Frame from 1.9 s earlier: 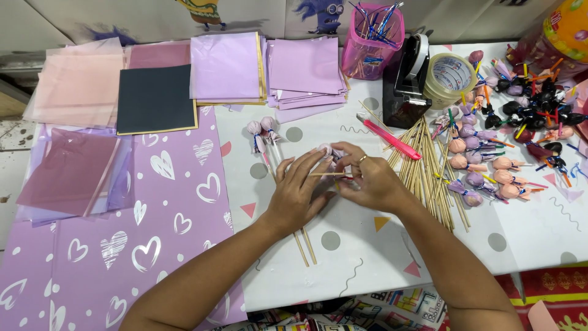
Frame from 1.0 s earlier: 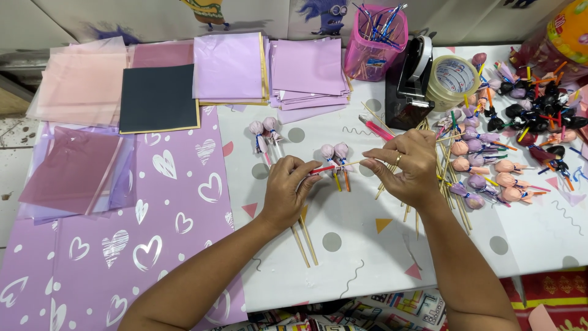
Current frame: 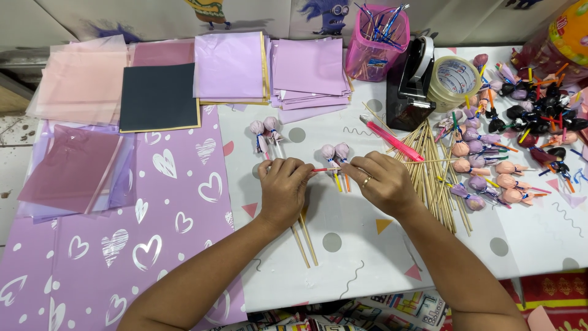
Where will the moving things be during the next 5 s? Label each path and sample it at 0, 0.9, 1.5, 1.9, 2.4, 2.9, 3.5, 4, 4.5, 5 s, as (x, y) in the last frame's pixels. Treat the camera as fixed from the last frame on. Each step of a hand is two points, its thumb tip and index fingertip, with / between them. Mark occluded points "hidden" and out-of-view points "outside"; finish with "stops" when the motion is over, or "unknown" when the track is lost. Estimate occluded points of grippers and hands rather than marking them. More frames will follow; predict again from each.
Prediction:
lilac-wrapped lollipop with red stick: (314, 170) (315, 181) (318, 189) (317, 172) (308, 161) stops
bamboo skewer: (397, 164) (392, 178) (391, 186) (387, 159) (364, 116) (363, 119) (364, 119) (364, 119) stops
piece of clear tape: hidden hidden hidden hidden hidden hidden (424, 106) (419, 124) (408, 129) (366, 151)
left hand: (312, 170)/(312, 172) (312, 176)/(312, 182) (310, 184)/(314, 190) (310, 173)/(314, 172) (307, 166)/(305, 161) (306, 166)/(305, 163) (306, 166)/(306, 162) (306, 166)/(305, 161) stops
right hand: (350, 165)/(344, 168) (339, 173)/(338, 180) (334, 185)/(331, 189) (338, 167)/(342, 155) (430, 96)/(435, 92) (424, 90)/(427, 92) (426, 113)/(430, 118) (424, 127)/(429, 133) (414, 128)/(410, 132) (369, 150)/(369, 155)

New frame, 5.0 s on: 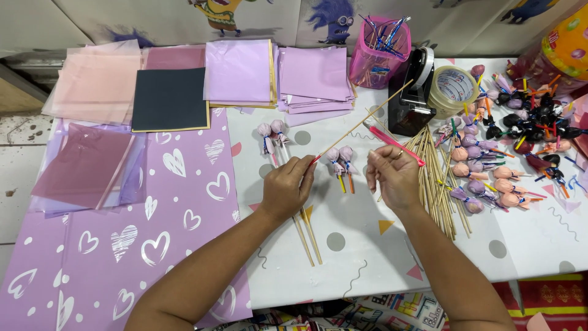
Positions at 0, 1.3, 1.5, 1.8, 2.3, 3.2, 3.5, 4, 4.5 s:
lilac-wrapped lollipop with red stick: (315, 159) (315, 165) (315, 163) (317, 162) (322, 174) (331, 197) (331, 197) (331, 182) (327, 172)
bamboo skewer: (366, 119) (369, 123) (369, 122) (370, 121) (389, 141) (412, 169) (410, 165) (403, 151) (384, 141)
piece of clear tape: (369, 153) (332, 167) (331, 166) (331, 165) (333, 170) hidden hidden hidden hidden
left hand: (312, 165)/(312, 157) (314, 170)/(319, 153) (314, 169)/(321, 154) (313, 169)/(320, 157) (321, 177)/(328, 167) (334, 196)/(339, 193) (335, 195)/(344, 190) (324, 190)/(336, 178) (318, 181)/(330, 169)
right hand: (373, 152)/(373, 156) (337, 173)/(338, 176) (336, 173)/(337, 176) (337, 171)/(338, 174) (336, 170)/(336, 170) (340, 174)/(341, 179) (337, 180)/(338, 181) (347, 167)/(345, 147) (332, 184)/(329, 171)

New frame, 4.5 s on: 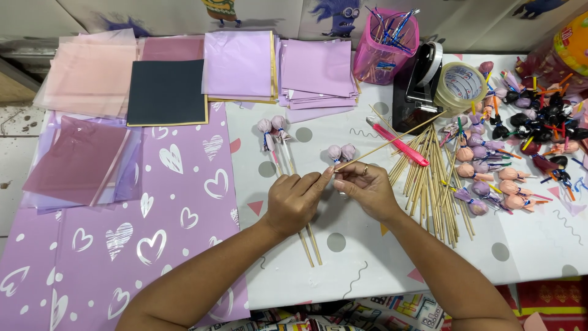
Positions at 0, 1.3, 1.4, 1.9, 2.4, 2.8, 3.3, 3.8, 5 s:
lilac-wrapped lollipop with red stick: (331, 173) (330, 192) (330, 190) (328, 199) (318, 189) (313, 189) (317, 184) (323, 184) (319, 173)
bamboo skewer: (390, 141) (397, 125) (402, 128) (405, 145) (404, 148) (400, 144) (405, 162) (394, 149) (387, 132)
left hand: (321, 182)/(333, 169) (337, 194)/(341, 187) (339, 192)/(335, 184) (334, 189)/(338, 193) (331, 185)/(334, 190) (334, 189)/(331, 177) (321, 180)/(323, 181) (325, 184)/(327, 185) (319, 177)/(321, 170)
right hand: (335, 184)/(332, 170) (347, 175)/(341, 175) (348, 174)/(341, 173) (349, 183)/(343, 180) (344, 181)/(338, 170) (339, 176)/(335, 173) (335, 178)/(332, 168) (334, 179)/(330, 177) (341, 170)/(335, 165)

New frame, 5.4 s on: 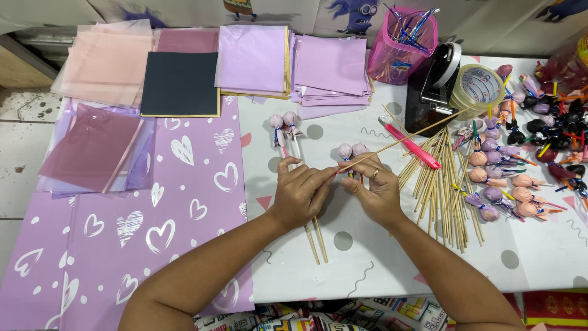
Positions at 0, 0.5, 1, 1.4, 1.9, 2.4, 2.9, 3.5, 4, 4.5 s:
lilac-wrapped lollipop with red stick: (334, 172) (337, 173) (338, 174) (337, 177) (335, 188) (329, 184) (339, 194) (336, 190) (329, 183) (336, 186)
bamboo skewer: (406, 138) (412, 144) (416, 146) (416, 144) (415, 140) (420, 145) (412, 137) (422, 150) (419, 143) (422, 145)
left hand: (330, 176)/(335, 170) (329, 178)/(336, 172) (327, 179)/(338, 173) (333, 179)/(339, 176) (340, 185)/(345, 188) (342, 184)/(342, 176) (342, 187)/(352, 195) (341, 186)/(347, 196) (341, 182)/(343, 181) (340, 183)/(346, 189)
right hand: (342, 177)/(341, 164) (343, 178)/(341, 168) (341, 182)/(339, 172) (346, 177)/(344, 165) (351, 179)/(347, 171) (358, 174)/(355, 172) (359, 175)/(353, 175) (357, 180)/(353, 172) (369, 169)/(356, 166) (357, 177)/(356, 165)

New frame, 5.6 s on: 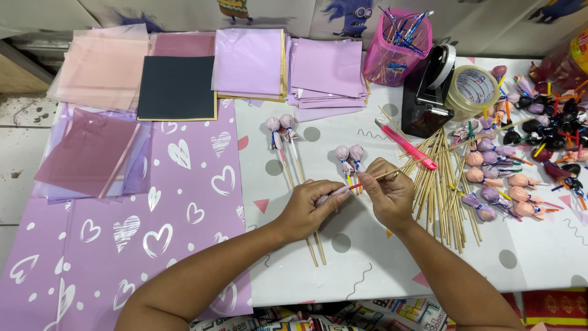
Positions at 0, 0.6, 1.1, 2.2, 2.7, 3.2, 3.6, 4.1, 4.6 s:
lilac-wrapped lollipop with red stick: (334, 194) (338, 194) (329, 181) (297, 147) (304, 138) (304, 133) stops
bamboo skewer: (428, 160) (461, 167) (435, 191) (352, 223) (330, 218) (324, 221) stops
left hand: (348, 194)/(351, 193) (345, 195)/(349, 186) (336, 184)/(333, 166) (276, 149)/(264, 121) (273, 148)/(268, 120) (329, 172)/(325, 148) (317, 173)/(328, 155) stops
right hand: (363, 175)/(363, 183) (367, 179)/(371, 190) (363, 185)/(365, 185) (336, 204)/(327, 181) (321, 203)/(317, 174) (338, 181)/(336, 167) (429, 136)/(435, 130) (457, 151)/(452, 157) (455, 161)/(460, 165)

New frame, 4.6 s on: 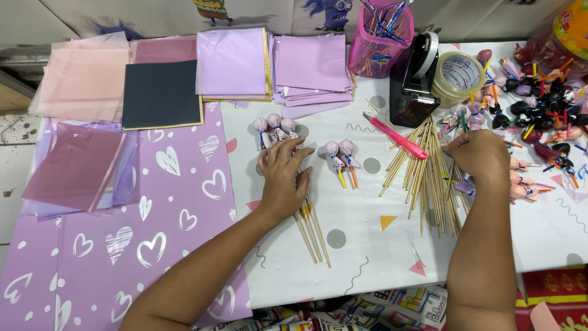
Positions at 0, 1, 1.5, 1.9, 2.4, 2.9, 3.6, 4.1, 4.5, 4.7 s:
bamboo skewer: hidden hidden (459, 141) (456, 126) (432, 120) (394, 180) (390, 196) (408, 166) stops
lilac-wrapped lollipop with orange stick: (349, 161) (349, 161) (349, 161) (349, 161) (349, 161) (349, 156) (329, 181) (327, 174) stops
left hand: (308, 169)/(313, 152) (308, 170)/(313, 154) (309, 170)/(314, 154) (309, 169)/(314, 155) (309, 169)/(315, 153) (309, 168)/(314, 154) (338, 191)/(334, 168) (325, 177)/(327, 172) stops
right hand: (445, 149)/(450, 153) (447, 148)/(448, 154) (486, 106)/(479, 111) (467, 110)/(466, 114) (432, 119)/(434, 109) (359, 180)/(356, 154) (341, 178)/(339, 165) (360, 166)/(365, 169) stops

